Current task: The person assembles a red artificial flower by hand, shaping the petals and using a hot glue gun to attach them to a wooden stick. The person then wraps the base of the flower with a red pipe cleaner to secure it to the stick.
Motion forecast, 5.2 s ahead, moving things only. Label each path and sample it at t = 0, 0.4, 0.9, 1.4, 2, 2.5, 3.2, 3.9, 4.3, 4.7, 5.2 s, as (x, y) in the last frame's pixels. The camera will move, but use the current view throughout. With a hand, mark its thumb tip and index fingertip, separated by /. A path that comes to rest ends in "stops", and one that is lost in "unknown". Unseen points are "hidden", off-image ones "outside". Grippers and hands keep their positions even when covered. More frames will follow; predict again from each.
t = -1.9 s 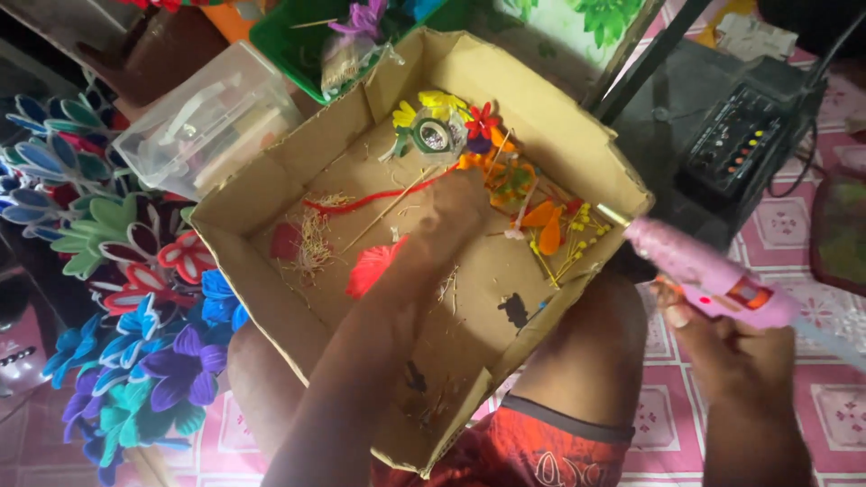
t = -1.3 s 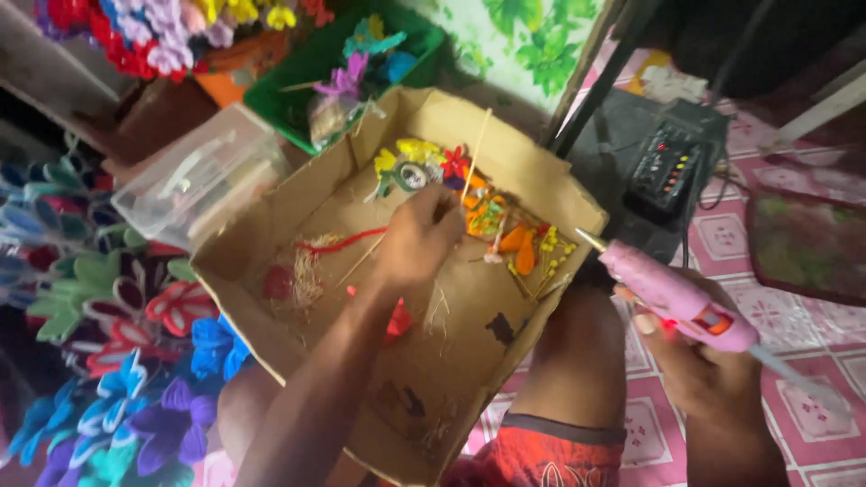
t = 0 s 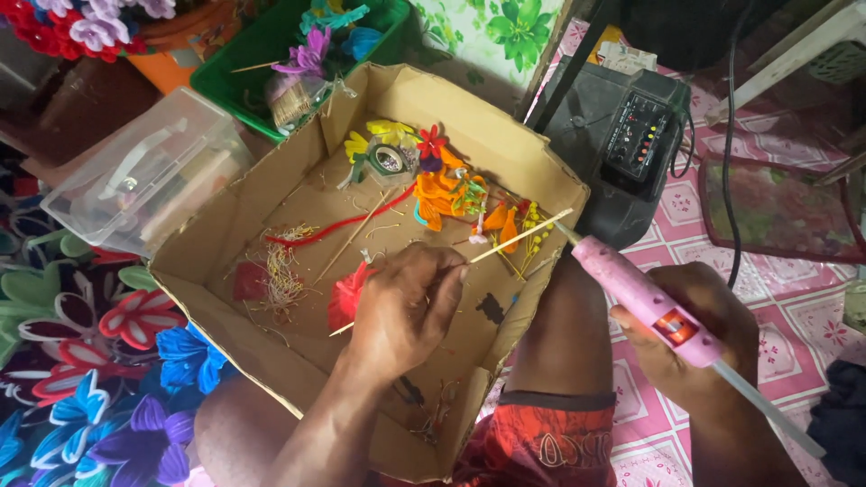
pink hot glue gun: (644, 300) (637, 301) (634, 299) (641, 293) (670, 273) (582, 137) stops
wooden stick: (455, 269) (455, 271) (455, 275) (453, 274) (441, 270) (440, 251) (429, 218) (498, 266) (450, 295) stops
left hand: (459, 273)/(460, 268) (459, 272)/(461, 271) (461, 274)/(461, 272) (458, 272)/(461, 271) (445, 265)/(452, 266) (439, 254)/(440, 259) (425, 223)/(430, 228) (359, 275)/(354, 264) (348, 295)/(349, 290) (350, 287)/(353, 304) (358, 286)/(354, 280)
right hand: (624, 306)/(642, 296) (616, 312)/(630, 321) (615, 310)/(635, 299) (614, 307)/(630, 307) (667, 280)/(671, 250) (604, 156)/(597, 130) (450, 265)/(436, 242) (492, 298)/(489, 285) (451, 312)/(446, 305) stops

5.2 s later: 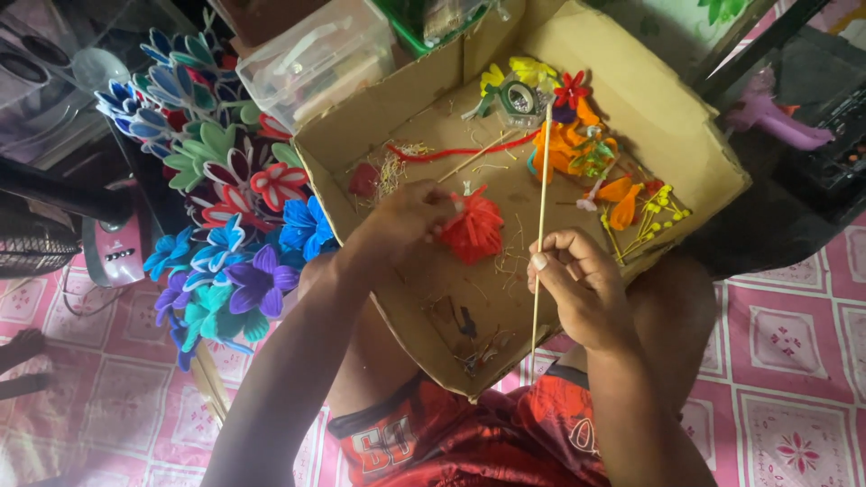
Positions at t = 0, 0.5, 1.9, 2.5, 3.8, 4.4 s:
wooden stick: (540, 246) (540, 248) (519, 131) (447, 154) (489, 271) (478, 275)
red pipe-cleaner flower: (474, 227) (482, 236) (395, 184) (374, 227) (337, 185) (349, 180)
left hand: (454, 210)/(453, 206) (494, 223)/(473, 200) (426, 214)/(417, 176) (437, 273)/(375, 172) (372, 203)/(349, 193) (378, 193)/(354, 171)
right hand: (537, 257)/(534, 249) (539, 257)/(533, 249) (507, 208)/(510, 185) (468, 180)/(453, 184) (524, 300)/(512, 281) (506, 307)/(491, 281)

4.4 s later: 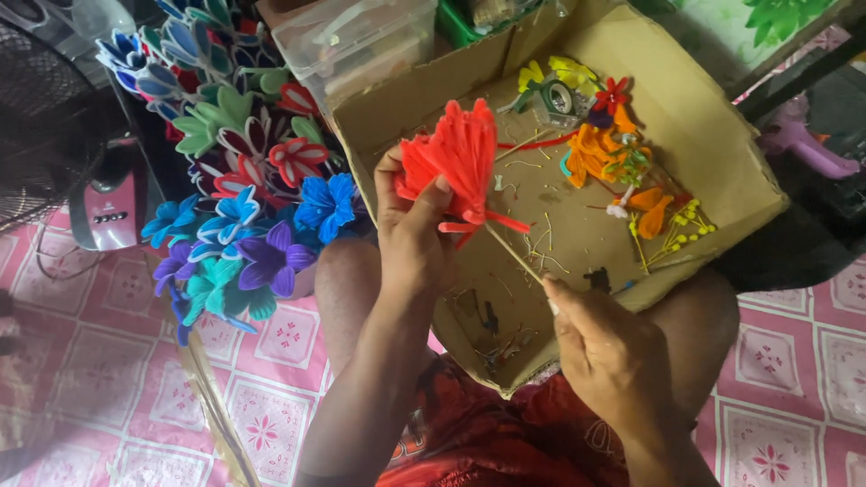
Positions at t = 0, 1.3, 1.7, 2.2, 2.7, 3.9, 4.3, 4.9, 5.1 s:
wooden stick: (534, 275) (567, 283) (560, 284) (540, 276) (527, 321) (544, 292) (541, 286) (550, 294) (554, 315)
red pipe-cleaner flower: (453, 162) (521, 136) (503, 133) (497, 133) (505, 140) (508, 124) (501, 126) (533, 114) (539, 119)
left hand: (443, 180)/(415, 155) (440, 187)/(440, 153) (508, 218)/(514, 223) (526, 234)/(524, 239) (523, 242)/(517, 248) (528, 224)/(529, 222) (518, 223)/(519, 225) (532, 216)/(536, 216) (533, 222)/(537, 220)
right hand: (561, 310)/(548, 282) (569, 308)/(568, 282) (562, 300)/(564, 272) (542, 300)/(545, 271) (571, 231)/(585, 199) (550, 250)/(541, 222) (557, 237)/(574, 201) (558, 231)/(543, 210) (556, 239)/(544, 214)

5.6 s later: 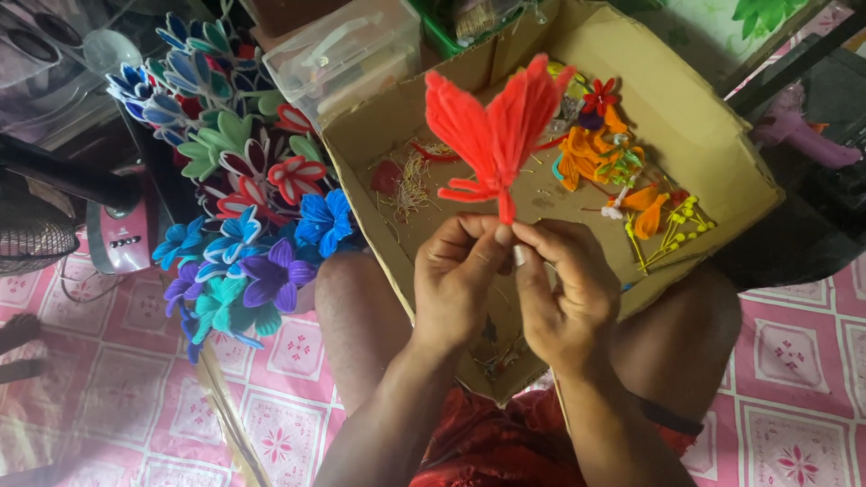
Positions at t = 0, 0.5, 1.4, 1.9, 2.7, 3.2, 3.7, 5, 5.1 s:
wooden stick: (539, 318) (534, 312) (538, 306) (545, 291) (527, 308) (530, 321) (531, 307) hidden hidden
red pipe-cleaner flower: (497, 133) (475, 137) (489, 140) (502, 138) (504, 104) (580, 80) (607, 72) (653, 122) (643, 119)
left hand: (508, 230)/(508, 232) (515, 233)/(513, 229) (520, 227)/(521, 235) (525, 225)/(534, 232) (521, 216)/(523, 226) (551, 215)/(547, 217) (559, 221)/(561, 244) stops
right hand: (521, 244)/(519, 223) (527, 250)/(527, 238) (532, 224)/(524, 213) (543, 227)/(537, 215) (576, 235)/(577, 202) (550, 201)/(569, 179) (626, 194)/(623, 197) (588, 228)/(569, 191) (587, 221)/(584, 181)

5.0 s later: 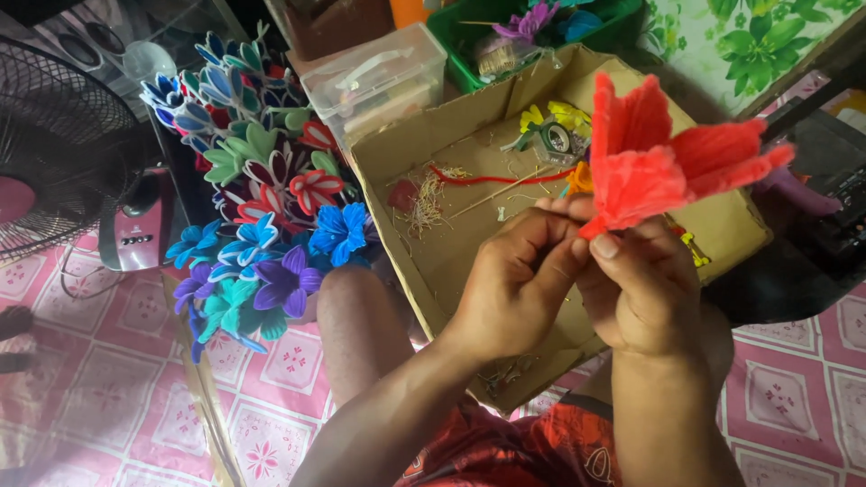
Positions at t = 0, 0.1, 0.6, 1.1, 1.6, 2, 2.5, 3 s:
red pipe-cleaner flower: (659, 158) (651, 155) (627, 151) (673, 221) (667, 181) (690, 242) (708, 264) (685, 164)
left hand: (582, 242)/(575, 258) (577, 241)/(576, 254) (559, 237)/(556, 252) (571, 301)/(586, 298) (564, 263)/(564, 283) (573, 303)/(586, 324) (572, 319)/(587, 337) (562, 258)/(562, 265)
right hand: (599, 246)/(583, 213) (598, 241)/(597, 205) (595, 240)/(589, 235) (612, 293)/(613, 221) (603, 263)/(588, 239) (598, 296)/(572, 271) (601, 317)/(590, 301) (597, 255)/(588, 244)

